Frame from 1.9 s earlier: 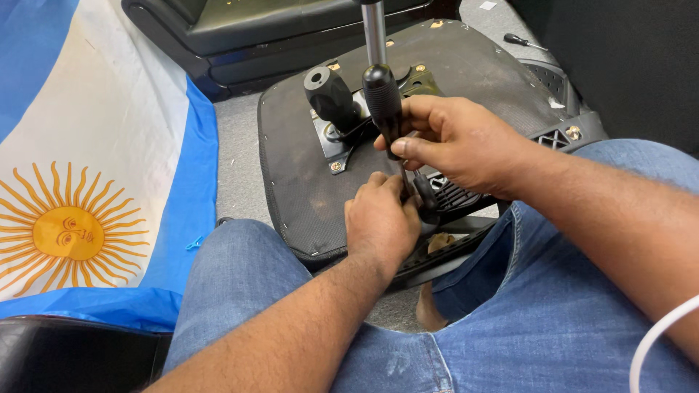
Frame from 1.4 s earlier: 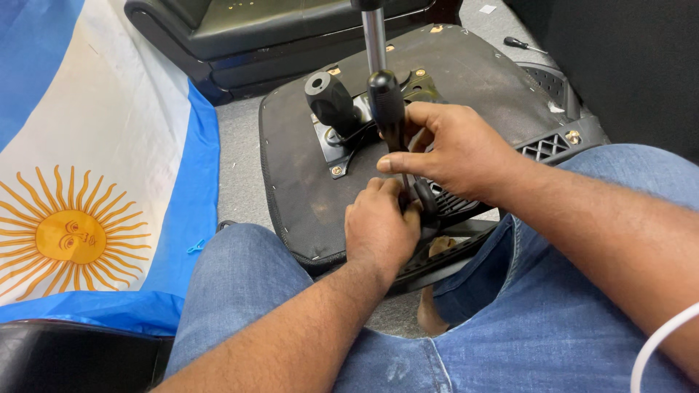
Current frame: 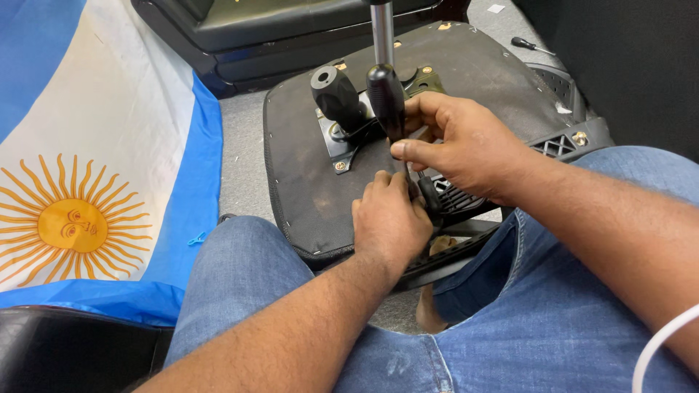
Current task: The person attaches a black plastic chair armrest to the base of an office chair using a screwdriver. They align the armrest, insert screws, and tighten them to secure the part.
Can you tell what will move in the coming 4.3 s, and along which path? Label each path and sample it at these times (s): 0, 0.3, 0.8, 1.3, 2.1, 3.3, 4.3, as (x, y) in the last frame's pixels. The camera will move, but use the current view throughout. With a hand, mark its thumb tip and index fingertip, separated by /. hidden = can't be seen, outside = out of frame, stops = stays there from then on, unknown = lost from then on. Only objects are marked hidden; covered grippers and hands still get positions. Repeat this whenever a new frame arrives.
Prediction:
black-handled screwdriver: (394, 127) (392, 126) (398, 128) (405, 125) (399, 137) (418, 144) (422, 138)
right hand: (394, 151)/(390, 129) (396, 147)/(383, 121) (391, 156)/(393, 134) (396, 156)/(386, 128) (404, 163)/(384, 147) (411, 131)/(402, 86) (422, 119)/(395, 69)

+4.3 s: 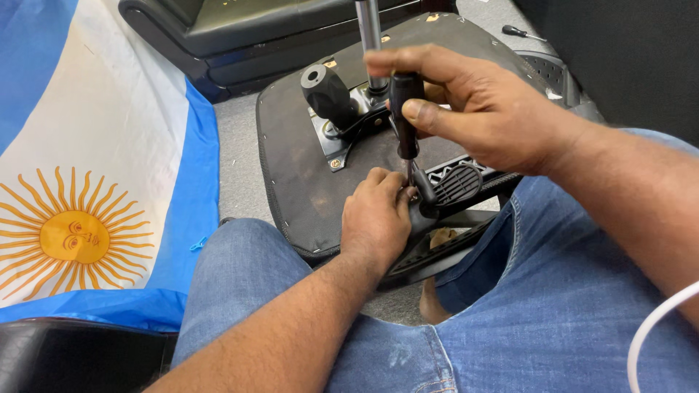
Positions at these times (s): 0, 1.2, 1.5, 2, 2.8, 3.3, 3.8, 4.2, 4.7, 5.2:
black-handled screwdriver: (406, 133) (395, 139) (395, 125) (398, 128) (402, 124) (396, 127) (402, 135) (398, 132) (396, 133) (448, 63)
left hand: (410, 190)/(406, 185) (411, 185)/(406, 185) (412, 187)/(404, 185) (407, 195)/(405, 185) (404, 198)/(406, 185) (409, 202)/(405, 180) (413, 181)/(404, 176) (413, 178)/(408, 175) (426, 205)/(402, 170) (408, 235)/(388, 172)
right hand: (405, 114)/(375, 65) (392, 135)/(357, 80) (381, 137)/(374, 78) (386, 146)/(377, 80) (384, 138)/(367, 68) (372, 146)/(366, 81) (398, 122)/(370, 73) (379, 145)/(373, 77) (383, 146)/(364, 88) (456, 25)/outside

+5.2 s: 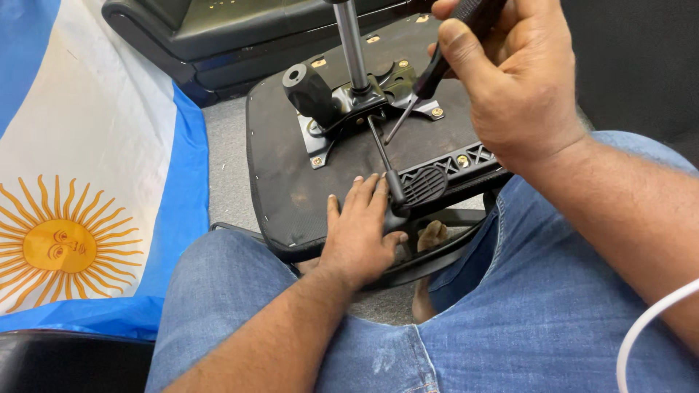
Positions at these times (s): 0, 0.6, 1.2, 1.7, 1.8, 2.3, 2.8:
black-handled screwdriver: (438, 68) (444, 87) (434, 102) (430, 106) (430, 106) (404, 99) (395, 111)
black office chair seat with armrest: (388, 129) (372, 117) (363, 127) (363, 127) (363, 127) (369, 125) (373, 127)
left hand: (402, 239)/(381, 176) (334, 216)/(311, 170) (417, 209)/(412, 183) (414, 177)/(399, 168) (412, 174)/(399, 170) (415, 172)/(403, 173) (421, 172)/(407, 176)
right hand: (445, 30)/(458, 3) (440, 62)/(459, 8) (430, 75)/(446, 30) (426, 81)/(438, 45) (425, 84)/(439, 42) (394, 108)/(390, 63) (384, 143)/(403, 115)

